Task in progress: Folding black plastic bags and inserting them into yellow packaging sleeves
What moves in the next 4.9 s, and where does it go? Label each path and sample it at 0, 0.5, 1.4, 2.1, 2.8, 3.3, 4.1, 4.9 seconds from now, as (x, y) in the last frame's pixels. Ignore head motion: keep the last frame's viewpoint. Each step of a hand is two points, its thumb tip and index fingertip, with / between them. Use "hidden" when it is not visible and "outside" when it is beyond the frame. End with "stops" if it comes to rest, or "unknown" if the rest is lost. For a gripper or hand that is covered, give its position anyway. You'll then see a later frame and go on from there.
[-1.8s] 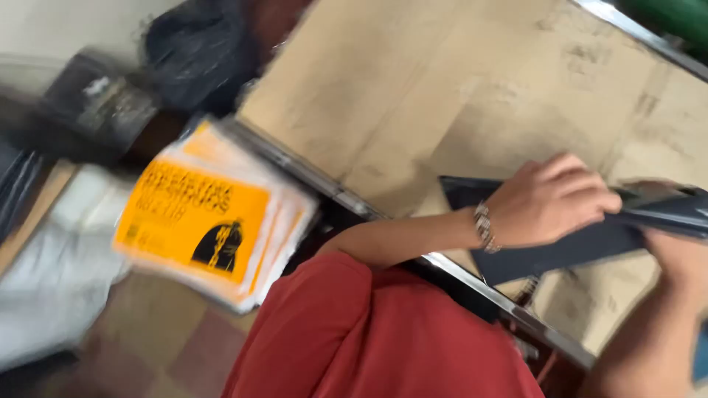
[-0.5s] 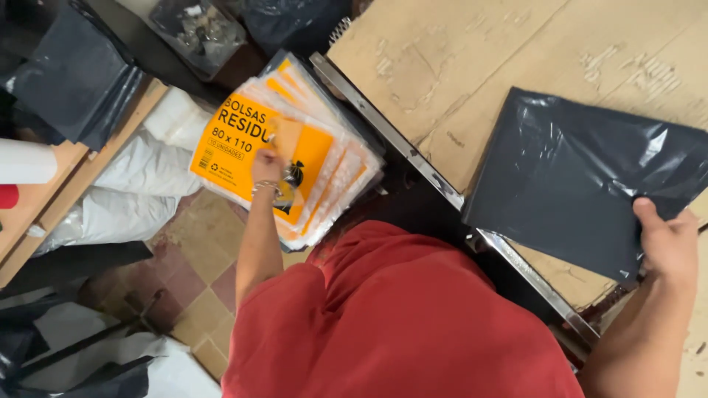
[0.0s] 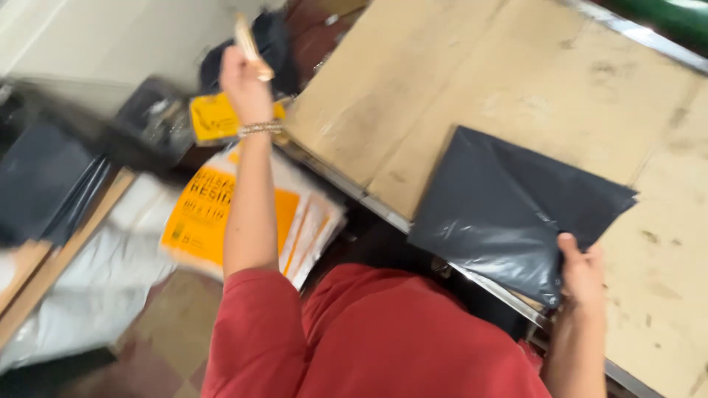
folded black plastic bags: (518, 212) (537, 270) (548, 283) (511, 253) (520, 230) (472, 188) (463, 259) hidden
yellow printed packaging sleeve: (238, 94) (504, 64) (511, 61) (489, 71) (494, 65) (501, 45) (527, 131) (696, 173)
left hand: (252, 69)/(255, 65) (522, 123)/(516, 127) (502, 147)/(503, 146) (456, 145)/(455, 146) (452, 153)/(453, 148) (408, 130)/(412, 124) (398, 225)/(421, 215) (498, 243)/(510, 251)
right hand: (565, 234)/(567, 226) (592, 305)/(591, 303) (595, 320)/(593, 319) (561, 282)/(559, 283) (567, 253)/(567, 254) (505, 251)/(498, 258) (542, 252)/(549, 270) (529, 260)/(473, 252)

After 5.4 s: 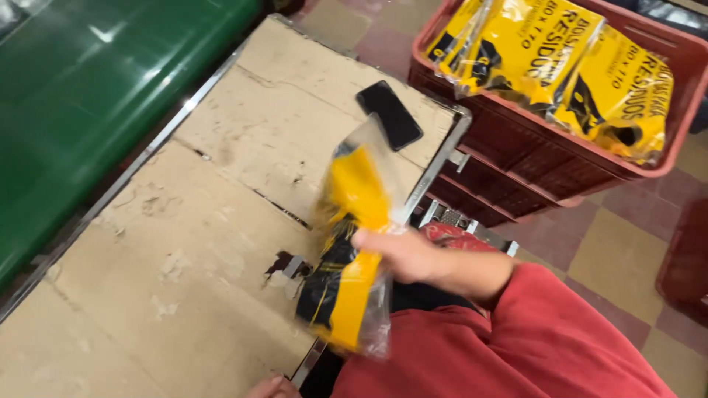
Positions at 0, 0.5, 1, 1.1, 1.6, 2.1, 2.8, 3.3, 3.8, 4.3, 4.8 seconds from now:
yellow printed packaging sleeve: (348, 243) outside (439, 80) (439, 80) hidden hidden hidden hidden hidden hidden hidden
black plastic bags: hidden hidden hidden hidden hidden outside (196, 369) (178, 305) (186, 283) (214, 293) (209, 303)
right hand: (361, 239)/(357, 232) (654, 45)/(667, 3) (453, 183)/(466, 200) (388, 211)/(403, 229) (265, 261)/(283, 278) (294, 243)/(309, 263) (346, 286)/(337, 277) (267, 182)/(272, 168) (325, 227)/(324, 200) (335, 233)/(342, 223) (343, 227)/(342, 224)

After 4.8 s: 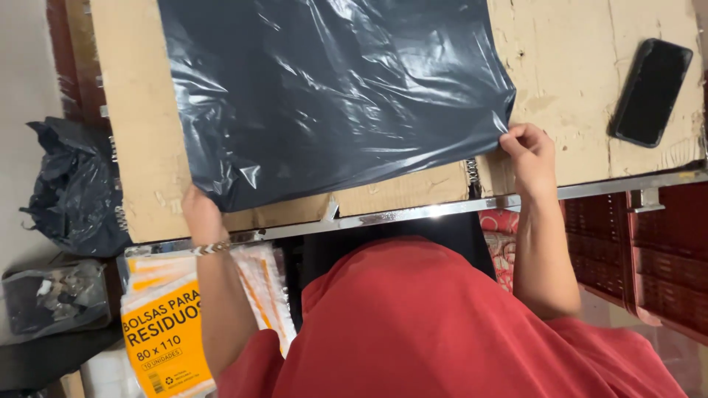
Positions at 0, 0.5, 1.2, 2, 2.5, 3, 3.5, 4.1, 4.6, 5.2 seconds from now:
black plastic bags: (337, 83) (343, 78) (338, 56) (336, 52) (336, 56) (351, 80) (354, 75) (346, 56) (354, 93) (350, 112)
left hand: (205, 187)/(209, 172) (225, 208)/(221, 226) (338, 104)/(328, 55) (357, 11)/outside (359, 6)/outside (226, 27)/(206, 3) outside outside (238, 165)/(240, 161) (245, 41)/(234, 55)
right hand: (500, 138)/(503, 135) (520, 160)/(522, 165) (359, 117)/(349, 73) outside outside outside outside outside (488, 137)/(490, 129) outside/(463, 11)

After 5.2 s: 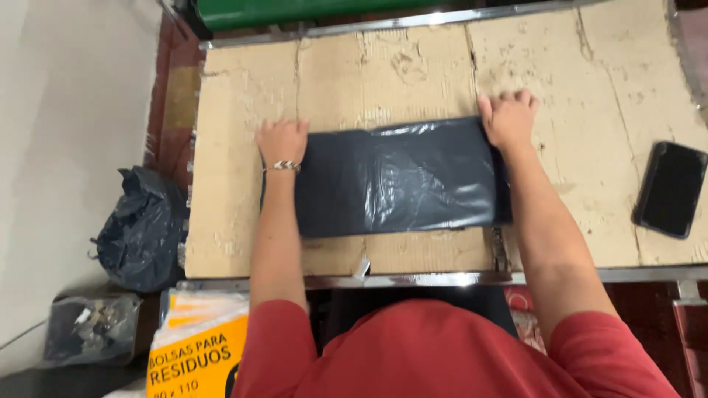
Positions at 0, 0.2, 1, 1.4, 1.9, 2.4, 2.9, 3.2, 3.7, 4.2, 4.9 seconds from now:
black plastic bags: (387, 179) (397, 177) (400, 170) (403, 165) (430, 190) (438, 184) (453, 203) (432, 181) (434, 184) (432, 189) (472, 236)
yellow printed packaging sleeve: (199, 363) (199, 363) (199, 363) (199, 363) (199, 363) (199, 363) (199, 363) (199, 363) (202, 384) (137, 361) (311, 123)
left hand: (308, 119)/(297, 128) (295, 119)/(283, 133) (331, 163)/(309, 135) (323, 225)/(323, 219) (355, 175)/(363, 196) (385, 169)/(366, 168) (391, 237)/(383, 229) (258, 333)/(254, 337) (246, 351)/(253, 352) (148, 338)/(138, 338) (360, 167)/(360, 159)
right hand: (477, 96)/(489, 105) (481, 96)/(494, 113) (441, 149)/(459, 119) (379, 225)/(380, 190) (433, 232)/(429, 243) (471, 249)/(471, 243) (482, 158)/(481, 138) (464, 164)/(466, 152) (466, 170)/(466, 157) (473, 191)/(468, 182) (522, 249)/(520, 246)

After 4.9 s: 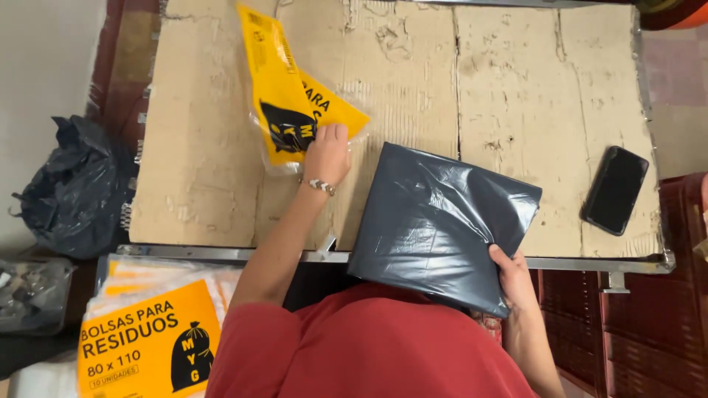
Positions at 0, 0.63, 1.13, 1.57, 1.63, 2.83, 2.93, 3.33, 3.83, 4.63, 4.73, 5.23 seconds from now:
black plastic bags: (445, 227) (404, 229) (401, 228) (388, 184) (382, 177) (365, 240) (373, 251) (389, 185) hidden hidden hidden hidden
yellow printed packaging sleeve: (293, 94) (251, 120) (245, 124) (233, 117) (239, 109) (322, 139) (344, 162) (373, 114) (383, 156) outside outside (667, 214)
left hand: (340, 147)/(342, 139) (325, 165)/(310, 173) (317, 170)/(314, 161) (268, 179)/(268, 181) (264, 184)/(261, 185) (306, 235)/(300, 240) (315, 267)/(318, 250) (323, 198)/(330, 181) (368, 253)/(381, 256) (338, 219)/(341, 224) (351, 201)/(350, 210) (331, 11)/(335, 19)
right hand: (489, 243)/(488, 240) (449, 234)/(449, 235) (443, 231)/(444, 230) (428, 190)/(431, 187) (420, 188)/(424, 186) (413, 193)/(415, 198) (428, 223)/(432, 230) (452, 169)/(450, 184) (392, 209)/(368, 229) outside outside (444, 206)/(432, 236)

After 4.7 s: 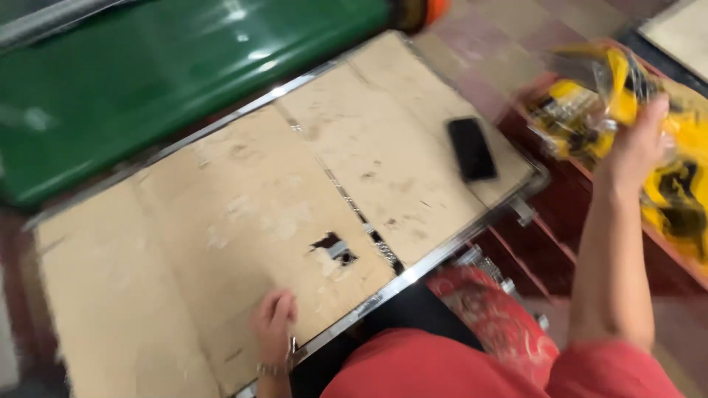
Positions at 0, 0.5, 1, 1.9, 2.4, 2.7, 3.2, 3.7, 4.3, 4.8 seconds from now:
yellow printed packaging sleeve: (625, 88) (501, 148) (501, 148) hidden hidden hidden hidden hidden hidden hidden
black plastic bags: hidden (84, 20) (134, 91) (265, 285) (266, 333) (264, 330) (272, 328) (271, 321) (271, 328) (266, 357)
left hand: (287, 295)/(292, 302) (185, 160)/(194, 162) (153, 152)/(166, 147) outside outside outside outside outside outside outside
right hand: (645, 111)/(640, 114) (363, 245)/(372, 274) (351, 215)/(355, 237) (396, 255)/(392, 227) (403, 271)/(414, 267) (404, 268)/(416, 270) (413, 269)/(420, 269) (414, 299)/(423, 299) (404, 298)/(395, 275) (483, 192)/(497, 199)

